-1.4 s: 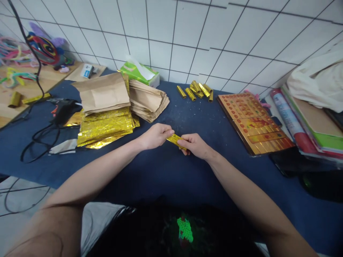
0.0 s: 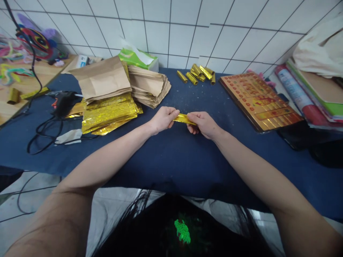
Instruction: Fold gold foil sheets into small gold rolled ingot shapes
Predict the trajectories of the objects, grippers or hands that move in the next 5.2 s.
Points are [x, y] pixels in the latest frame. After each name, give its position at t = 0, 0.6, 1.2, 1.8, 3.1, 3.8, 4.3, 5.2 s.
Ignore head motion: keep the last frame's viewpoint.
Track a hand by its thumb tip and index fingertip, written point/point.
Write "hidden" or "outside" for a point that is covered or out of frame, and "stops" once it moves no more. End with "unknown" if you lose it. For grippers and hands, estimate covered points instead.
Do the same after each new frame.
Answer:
folded gold foil strip: [184, 119] [183, 118] [184, 119] [183, 122] [183, 125] [179, 116] [178, 120] [178, 126]
left hand: [180, 111]/[175, 120] [179, 110]/[175, 119] [179, 110]/[176, 120] [183, 114]/[179, 120] [179, 113]/[175, 120] [173, 105]/[171, 112] [171, 112]/[171, 117] [174, 123]/[170, 129]
right hand: [185, 114]/[188, 126] [183, 114]/[187, 125] [183, 119]/[183, 124] [180, 118]/[186, 127] [179, 119]/[188, 128] [185, 114]/[187, 126] [182, 118]/[187, 128] [184, 124]/[189, 134]

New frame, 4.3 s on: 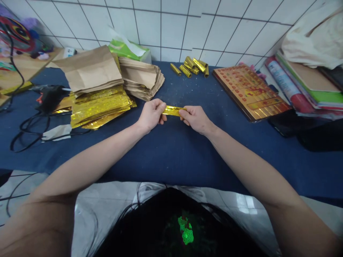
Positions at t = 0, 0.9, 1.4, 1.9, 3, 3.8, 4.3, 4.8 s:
folded gold foil strip: [173, 111] [173, 118] [171, 120] [173, 120] [171, 120] [176, 117] stops
left hand: [166, 104]/[166, 109] [169, 116]/[165, 121] [166, 117]/[165, 116] [165, 121]/[167, 124] [164, 131]/[169, 121] [169, 135]/[171, 118] [170, 131]/[170, 118] [167, 121]/[169, 119]
right hand: [177, 109]/[183, 119] [179, 115]/[184, 126] [179, 116]/[184, 123] [177, 122]/[177, 122] [172, 140]/[173, 122] [168, 140]/[170, 118] [185, 120]/[180, 118] [184, 114]/[180, 115]

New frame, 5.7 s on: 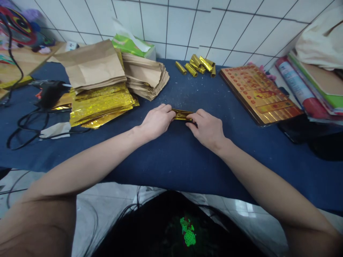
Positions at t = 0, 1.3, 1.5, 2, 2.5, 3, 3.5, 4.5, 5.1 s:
folded gold foil strip: [182, 115] [182, 116] [183, 113] [184, 114] [184, 116] [186, 118] [184, 119] [171, 127] [174, 127]
left hand: [172, 117]/[172, 119] [171, 116]/[170, 116] [173, 112]/[171, 113] [177, 115]/[176, 115] [178, 116]/[176, 118] [180, 119]/[179, 120] [180, 118]/[178, 119] [176, 127]/[177, 124] [172, 126]/[171, 123]
right hand: [187, 122]/[186, 120] [190, 119]/[192, 124] [190, 116]/[193, 118] [190, 116]/[190, 121] [185, 119]/[185, 122] [183, 121]/[182, 126] [186, 120]/[181, 125] [189, 121]/[185, 107] [178, 129]/[177, 132]

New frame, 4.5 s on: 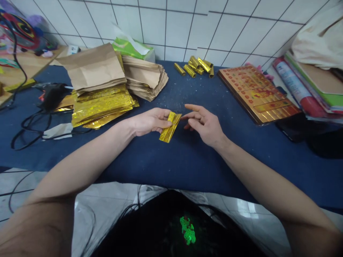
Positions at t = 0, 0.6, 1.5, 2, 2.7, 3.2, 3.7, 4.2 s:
left hand: [175, 127]/[175, 124] [171, 126]/[171, 123] [165, 126]/[167, 129] [166, 121]/[165, 121] [167, 127]/[167, 116] [161, 123]/[163, 125] stops
right hand: [188, 121]/[183, 108] [177, 129]/[176, 132] [179, 127]/[174, 129] [178, 127]/[175, 130] [179, 124]/[175, 126] [180, 122]/[177, 123] [177, 122]/[177, 119] [180, 122]/[179, 119]

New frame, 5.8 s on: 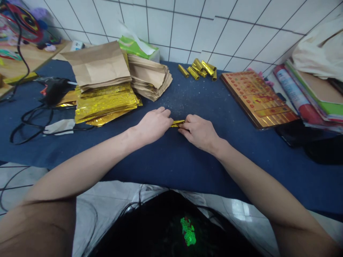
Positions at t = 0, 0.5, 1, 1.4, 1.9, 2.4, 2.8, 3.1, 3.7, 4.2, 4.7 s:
left hand: [166, 124]/[166, 126] [166, 120]/[167, 122] [165, 121]/[169, 122] [173, 119]/[174, 123] [175, 120]/[180, 118] [178, 119]/[181, 117] [177, 121]/[180, 116] [177, 122]/[179, 119] [174, 114]/[174, 111] [176, 120]/[177, 121] [176, 119]/[174, 122]
right hand: [179, 129]/[181, 130] [181, 125]/[179, 124] [180, 128]/[179, 130] [187, 120]/[182, 117] [187, 120]/[182, 120] [185, 122]/[184, 118] [184, 121]/[183, 118] [184, 122]/[183, 124] [180, 130]/[181, 119] [188, 118]/[186, 122] [187, 118]/[187, 124]

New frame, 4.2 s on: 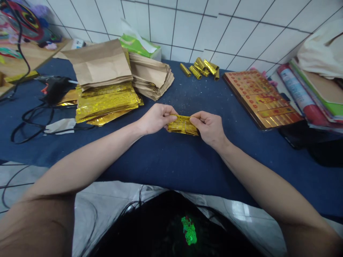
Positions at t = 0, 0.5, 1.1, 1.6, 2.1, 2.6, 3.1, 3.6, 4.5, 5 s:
left hand: [178, 120]/[179, 121] [178, 119]/[176, 122] [180, 122]/[180, 117] [180, 123]/[180, 121] [179, 126]/[178, 121] [180, 121]/[183, 117] [177, 116]/[178, 120] [177, 122]/[172, 115] [175, 126]/[176, 127] [174, 125]/[174, 127]
right hand: [190, 118]/[188, 122] [189, 119]/[188, 124] [191, 117]/[192, 118] [193, 116]/[193, 117] [190, 120]/[189, 117] [187, 120]/[185, 121] [189, 119]/[187, 118] [192, 116]/[190, 115] [189, 128]/[188, 129] [189, 126]/[188, 129]

